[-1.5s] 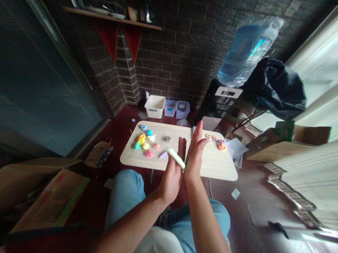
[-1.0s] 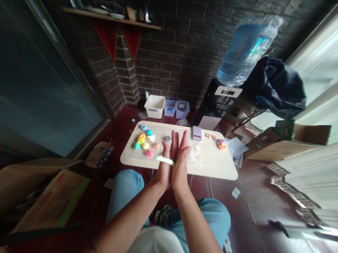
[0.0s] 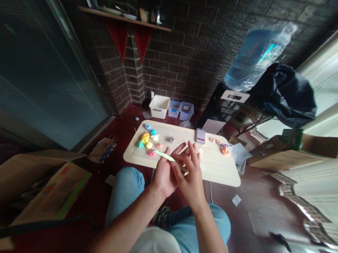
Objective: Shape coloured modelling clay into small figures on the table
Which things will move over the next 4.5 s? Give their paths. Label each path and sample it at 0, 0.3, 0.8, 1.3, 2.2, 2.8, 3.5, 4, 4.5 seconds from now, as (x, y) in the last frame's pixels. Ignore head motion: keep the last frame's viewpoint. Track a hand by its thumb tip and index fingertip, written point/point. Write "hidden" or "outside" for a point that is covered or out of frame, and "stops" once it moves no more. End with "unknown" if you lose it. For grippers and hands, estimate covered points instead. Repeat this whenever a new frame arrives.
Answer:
pale green clay strip: (165, 156) (166, 157) (174, 157) (181, 158) (183, 160) (188, 148) (198, 159) (197, 162) (193, 160)
left hand: (172, 147)/(186, 143) (155, 140)/(171, 135) (175, 143)/(183, 134) (170, 141)/(183, 132) (176, 141)/(180, 138) (186, 145)/(187, 142) (182, 154)/(181, 151) (185, 158)/(184, 156) (185, 162)/(183, 156)
right hand: (174, 163)/(172, 158) (175, 167)/(175, 165) (187, 139)/(186, 123) (200, 137)/(205, 121) (194, 136)/(189, 134) (192, 152)/(190, 156) (199, 157)/(196, 160) (199, 162)/(197, 166) (196, 165)/(194, 167)

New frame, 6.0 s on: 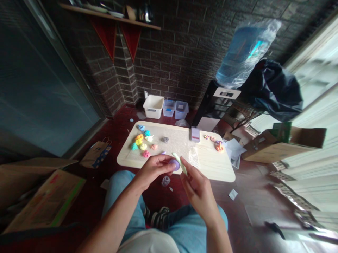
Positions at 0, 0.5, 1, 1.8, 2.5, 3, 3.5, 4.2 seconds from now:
pale green clay strip: (182, 166) (180, 165) (181, 166) (188, 160) (194, 156) (192, 159) (193, 164) (183, 167)
round purple clay piece: (175, 165) (175, 168) (175, 167) (180, 157) (187, 156) (185, 158) (187, 159) (185, 162)
left hand: (177, 166)/(178, 161) (178, 161)/(180, 160) (177, 160)/(177, 157) (181, 151)/(179, 148) (186, 149)/(184, 148) (185, 153)/(184, 148) (178, 155)/(178, 154) (180, 154)/(183, 151)
right hand: (183, 176)/(179, 159) (186, 176)/(179, 156) (185, 175)/(179, 156) (186, 168)/(186, 170) (188, 166)/(187, 164) (185, 162)/(183, 159) (187, 162)/(186, 157) (190, 161)/(192, 156)

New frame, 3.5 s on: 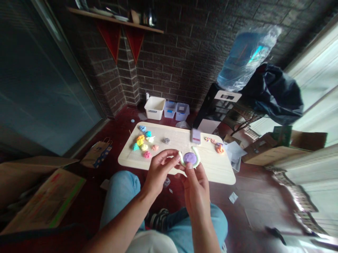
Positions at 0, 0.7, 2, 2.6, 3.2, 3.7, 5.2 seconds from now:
pale green clay strip: (195, 165) (185, 168) (188, 178) (188, 189) (187, 184) (187, 183) (181, 156)
round purple clay piece: (190, 159) (189, 161) (190, 170) (188, 177) (186, 173) (186, 172) (180, 164)
left hand: (181, 156)/(180, 155) (183, 155)/(186, 152) (189, 163)/(190, 163) (189, 173)/(186, 157) (189, 169)/(182, 155) (187, 168)/(184, 157) (168, 159)/(170, 157)
right hand: (189, 162)/(188, 158) (192, 162)/(194, 157) (197, 163)/(193, 163) (197, 162)/(187, 158) (191, 163)/(188, 161) (190, 158)/(187, 157) (182, 165)/(184, 157)

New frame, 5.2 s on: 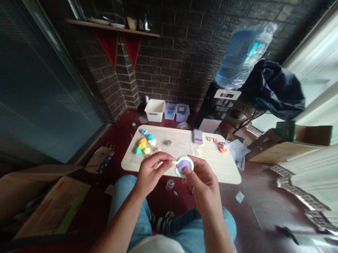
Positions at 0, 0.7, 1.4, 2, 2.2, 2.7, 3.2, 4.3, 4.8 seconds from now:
left hand: (172, 162)/(174, 160) (173, 164)/(174, 165) (175, 164)/(175, 161) (176, 162)/(179, 161) (177, 163)/(179, 158) (179, 166)/(181, 163) (177, 162)/(179, 156) (179, 163)/(179, 166) (176, 162)/(179, 160)
right hand: (186, 168)/(187, 160) (186, 169)/(188, 161) (190, 171)/(194, 162) (189, 173)/(193, 163) (189, 172)/(194, 163) (189, 173)/(192, 164) (190, 170)/(193, 163) (186, 173)/(189, 165) (187, 172)/(190, 165)

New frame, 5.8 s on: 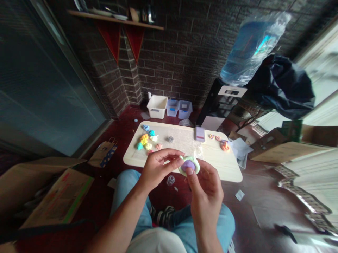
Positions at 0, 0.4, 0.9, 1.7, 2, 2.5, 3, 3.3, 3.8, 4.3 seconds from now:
left hand: (184, 161)/(184, 155) (175, 150)/(180, 147) (181, 159)/(184, 161) (184, 164)/(182, 163) (183, 163)/(182, 163) (176, 158)/(177, 157) (175, 160)/(176, 160) stops
right hand: (189, 169)/(195, 163) (194, 164)/(198, 160) (192, 163)/(196, 161) (189, 162)/(190, 159) (188, 163)/(189, 161) (188, 164)/(189, 162) (187, 167)/(188, 164) stops

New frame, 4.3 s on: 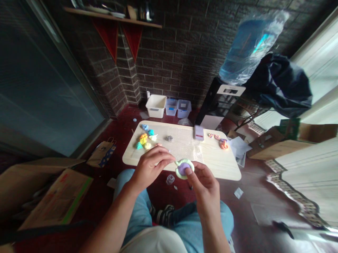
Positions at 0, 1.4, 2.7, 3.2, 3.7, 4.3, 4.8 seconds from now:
round purple clay piece: (184, 169) (185, 166) (182, 169) (184, 167) (179, 164) (183, 168) (184, 168)
left hand: (172, 160)/(176, 161) (177, 159)/(177, 160) (178, 162)/(178, 159) (180, 165)/(179, 155) (178, 164)/(174, 154) (175, 162)/(177, 161) (176, 164)/(176, 161)
right hand: (187, 168)/(188, 165) (186, 168)/(188, 166) (184, 169)/(186, 166) (185, 167)/(186, 165) (185, 168)/(182, 169) (186, 169)/(183, 172) (187, 169)/(186, 171)

